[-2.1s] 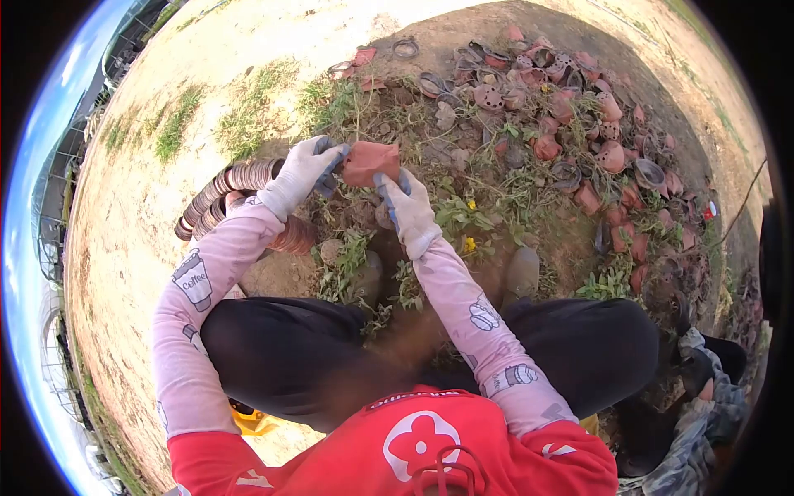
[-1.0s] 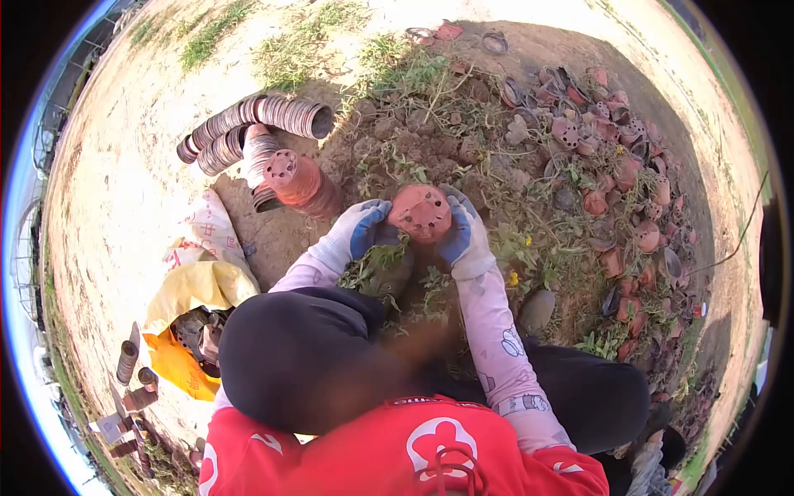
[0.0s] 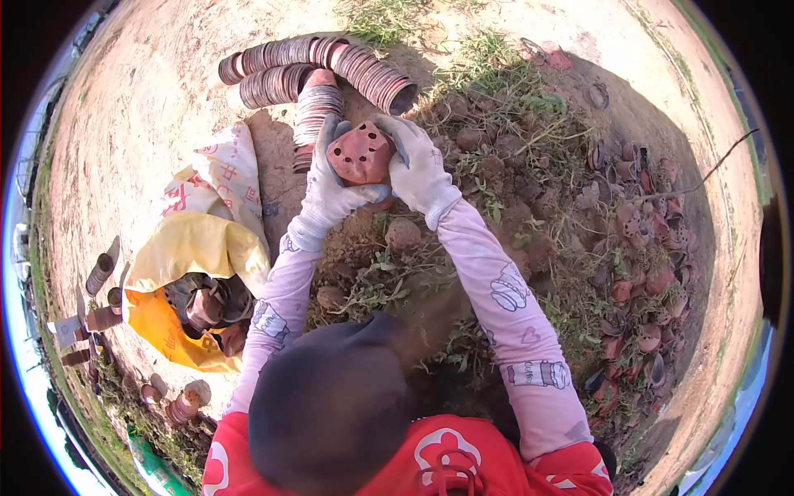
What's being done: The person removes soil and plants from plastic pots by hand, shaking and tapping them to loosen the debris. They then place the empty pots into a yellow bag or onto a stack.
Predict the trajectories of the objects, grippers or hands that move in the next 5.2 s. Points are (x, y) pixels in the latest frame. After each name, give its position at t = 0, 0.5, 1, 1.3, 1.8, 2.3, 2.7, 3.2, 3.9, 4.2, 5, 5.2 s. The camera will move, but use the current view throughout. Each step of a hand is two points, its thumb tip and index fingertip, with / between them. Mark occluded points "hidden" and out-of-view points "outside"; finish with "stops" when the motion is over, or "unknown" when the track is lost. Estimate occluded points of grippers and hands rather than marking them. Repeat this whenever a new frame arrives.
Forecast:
soil root ball with stems: hidden (595, 280) (595, 280) (642, 216) hidden hidden hidden hidden hidden hidden hidden hidden
round red perforated pot: (556, 97) (556, 97) (556, 97) (556, 97) (556, 97) (568, 132) (577, 164) (580, 207) stops
squashed red soil-filled pot: (533, 51) (533, 51) (533, 51) (533, 51) (533, 51) (533, 51) (533, 51) (543, 62) (547, 77) (574, 95) (603, 247) (610, 283)
flattened red perforated pot: (558, 58) (558, 58) (558, 58) (558, 58) (558, 58) (558, 58) (558, 58) (558, 58) (553, 59) (569, 68) (588, 237) (588, 237)
dark-rimmed red pot: (598, 94) (598, 94) (598, 94) (598, 94) (598, 94) (598, 94) (598, 94) (598, 94) (598, 94) (594, 95) (575, 271) (575, 271)
left hand: (382, 195)/(332, 123) (374, 197)/(343, 145) (377, 255)/(356, 227) (384, 265)/(376, 242) (450, 254)/(465, 227) (597, 135)/(601, 108) (595, 160)/(597, 143) (546, 64)/(545, 54) (564, 72)/(558, 61) (589, 88)/(579, 78) (612, 241)/(629, 229) (624, 278)/(635, 266)
right hand: (390, 155)/(382, 124) (388, 198)/(407, 144) (543, 291)/(569, 268) (580, 214)/(583, 195) (601, 229)/(608, 221) (610, 202)/(622, 187) (605, 195)/(614, 178) (603, 189)/(611, 177) (603, 187)/(611, 176) (603, 186)/(611, 176) (647, 271)/(647, 265) (631, 314)/(641, 289)

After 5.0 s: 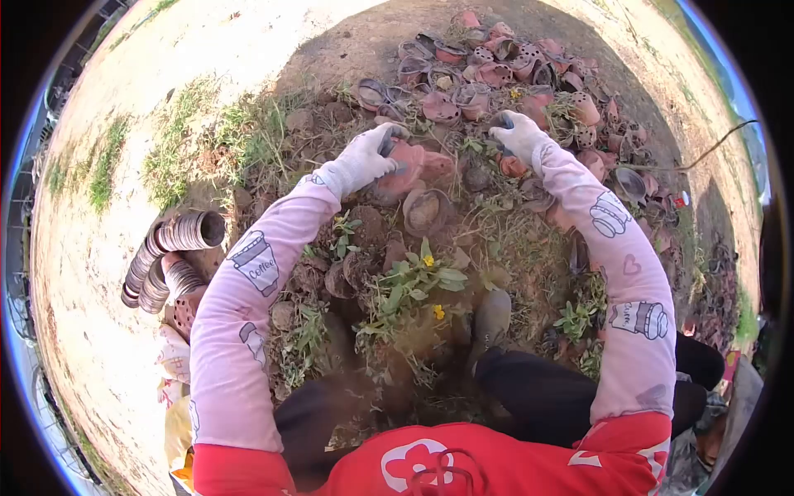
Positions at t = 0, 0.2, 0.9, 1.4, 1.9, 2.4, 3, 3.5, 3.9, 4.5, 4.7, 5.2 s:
squashed red soil-filled pot: (395, 177) (381, 220) (360, 273) (379, 234) (353, 260) (346, 258) (366, 281) (376, 277) (383, 291) (381, 284) (379, 282) (380, 273)
left hand: (393, 165)/(402, 133) (380, 205)/(392, 175) (334, 256)/(351, 241) (361, 281)/(331, 222) (362, 291)/(333, 232) (357, 268)/(337, 231) (369, 292)/(363, 251) (389, 309)/(361, 245) (389, 323)/(373, 250) (397, 315)/(366, 252) (395, 313)/(362, 254) (375, 294)/(353, 263)
right hand: (486, 132)/(488, 124) (467, 205)/(466, 167) (388, 245)/(368, 243) (394, 205)/(388, 208) (433, 191)/(423, 197) (366, 288)/(362, 279) (383, 297)/(380, 296) (379, 281)/(374, 278) (389, 281)/(378, 279) (383, 304)/(376, 291) (382, 302)/(374, 287) (405, 282)/(398, 269)

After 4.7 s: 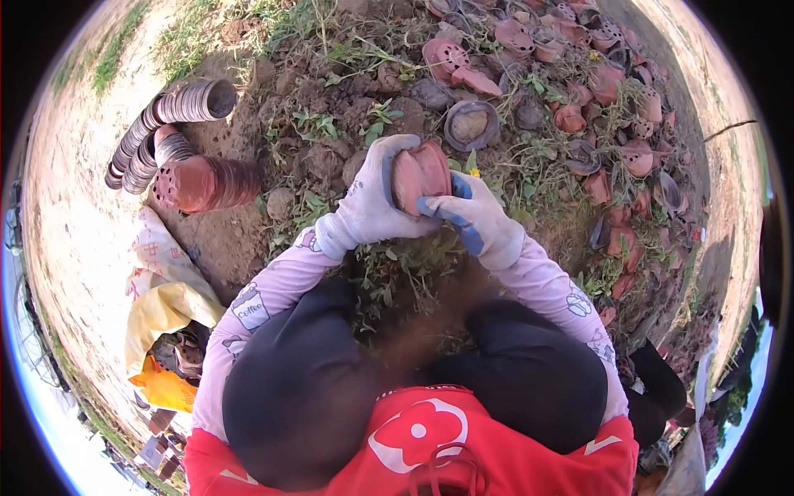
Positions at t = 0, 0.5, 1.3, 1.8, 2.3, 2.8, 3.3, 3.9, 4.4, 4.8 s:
squashed red soil-filled pot: (421, 179) (420, 170) (406, 188) (451, 152) (571, 183) (567, 237) (585, 226) (572, 234) (577, 233) (556, 212)
left hand: (429, 221)/(411, 140) (411, 192)/(398, 147) (393, 193)/(395, 177) (417, 185)/(429, 157) (404, 203)/(415, 179) (403, 213)/(414, 195) (402, 213)/(409, 196) (402, 214)/(407, 197) unknown
right hand: (424, 201)/(413, 183) (445, 189)/(439, 174) (432, 165)/(427, 156) (492, 147)/(444, 129) (594, 183)/(576, 165) (598, 253)/(578, 242) (589, 243)/(581, 243) (553, 245)/(572, 239) (594, 235)/(587, 225) (580, 203)/(572, 192)

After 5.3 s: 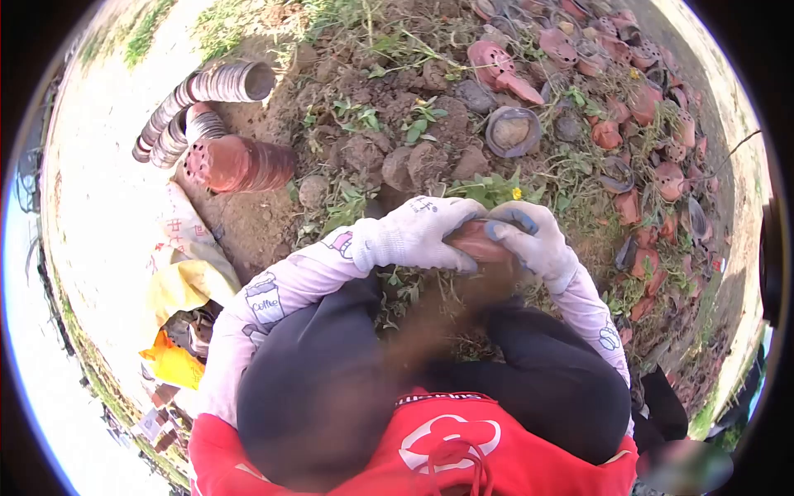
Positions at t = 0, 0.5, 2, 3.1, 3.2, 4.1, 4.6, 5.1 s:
squashed red soil-filled pot: (480, 241) (233, 273) (251, 233) (202, 229) (133, 241) (225, 236) (239, 240) (258, 240)
left hand: (462, 265)/(477, 216) (206, 261)/(220, 261) (251, 240)/(247, 230) (193, 228)/(199, 228) (132, 243)/(137, 236) (223, 244)/(223, 243) (221, 253)/(224, 255) (238, 248)/(245, 249)
right hand: (494, 230)/(489, 220) (514, 230)/(507, 228) (517, 250)/(514, 250) (525, 251)/(523, 250) (524, 253)/(521, 252) (525, 258)/(523, 256) stops

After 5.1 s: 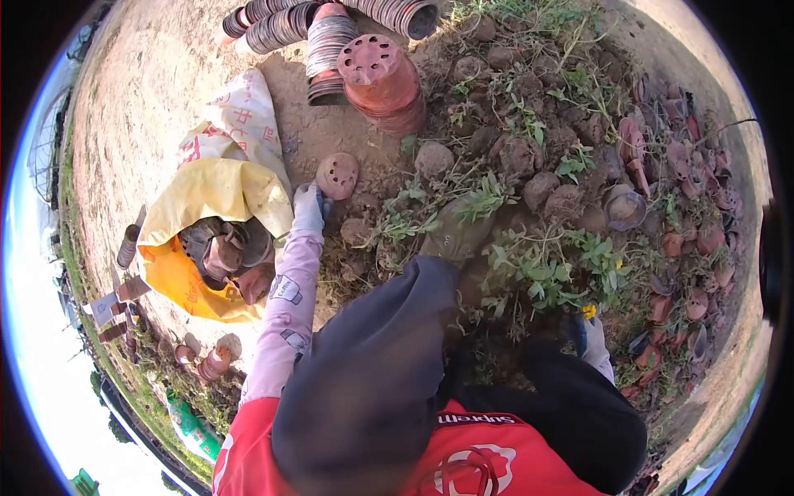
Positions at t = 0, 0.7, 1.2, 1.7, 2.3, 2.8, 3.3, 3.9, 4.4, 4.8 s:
squashed red soil-filled pot: (336, 176) (328, 165) (231, 254) hidden hidden hidden hidden hidden hidden hidden
flattened red perforated pot: (638, 174) (638, 174) (638, 174) (638, 174) (638, 174) (658, 167) (603, 222) (585, 169) (608, 208) (642, 256)
dark-rimmed red pot: (624, 207) (624, 207) (624, 207) (624, 207) (624, 207) (624, 207) (624, 207) (626, 205) (625, 183) (612, 190)
left hand: (310, 173)/(315, 178) (329, 159)/(314, 137) (222, 240)/(218, 244) (215, 209)/(194, 205) (279, 203)/(265, 179) (565, 194)/(573, 170) (580, 209)/(619, 191) (564, 160)/(561, 147) (581, 201)/(590, 160) (613, 225)/(617, 173)
right hand: (578, 312)/(572, 312) (579, 311)/(571, 311) (580, 311)/(574, 311) (574, 313)/(570, 312) (652, 218)/(661, 205) (669, 183)/(667, 182) (615, 222)/(608, 216) (640, 212)/(644, 208) (643, 210)/(634, 193) (631, 213)/(616, 187)

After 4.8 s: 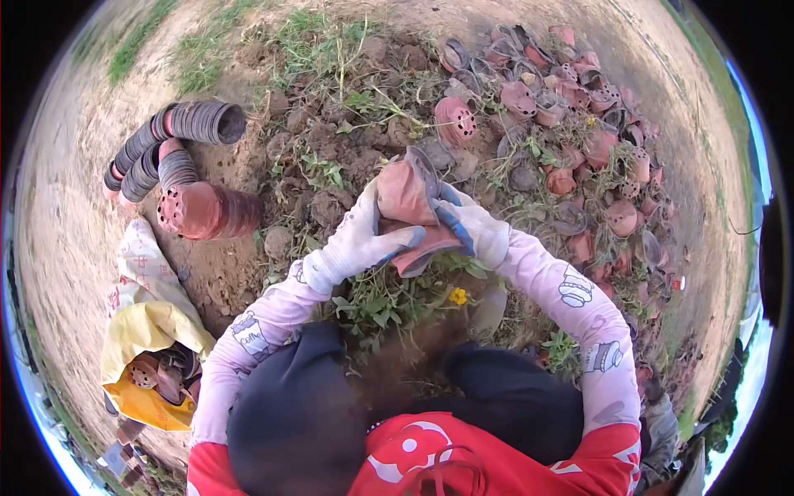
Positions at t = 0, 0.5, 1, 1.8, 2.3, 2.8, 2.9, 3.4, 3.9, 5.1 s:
flattened red perforated pot: (424, 248) (431, 265) (431, 265) (431, 265) (435, 261) (439, 259) (440, 258) (428, 245) (429, 239) (201, 325)
dark-rimmed red pot: (408, 190) (397, 205) (390, 212) (382, 207) (372, 178) (331, 158) (335, 158) (376, 205) (394, 204) (243, 255)
left hand: (410, 227)/(398, 173) (391, 218)/(383, 172) (384, 221)/(381, 172) (373, 193)/(371, 188) (358, 169)/(348, 137) (332, 168)/(309, 125) (333, 168)/(308, 122) (355, 186)/(374, 171) (376, 219)/(359, 158) (250, 277)/(236, 240)
right hand: (429, 201)/(413, 183) (422, 213)/(424, 183) (409, 219)/(414, 223) (409, 216)/(398, 224) (425, 233)/(424, 244) (432, 233)/(429, 239) (433, 227)/(431, 232) (411, 198)/(407, 193) (431, 188)/(412, 167) (393, 202)/(382, 191)

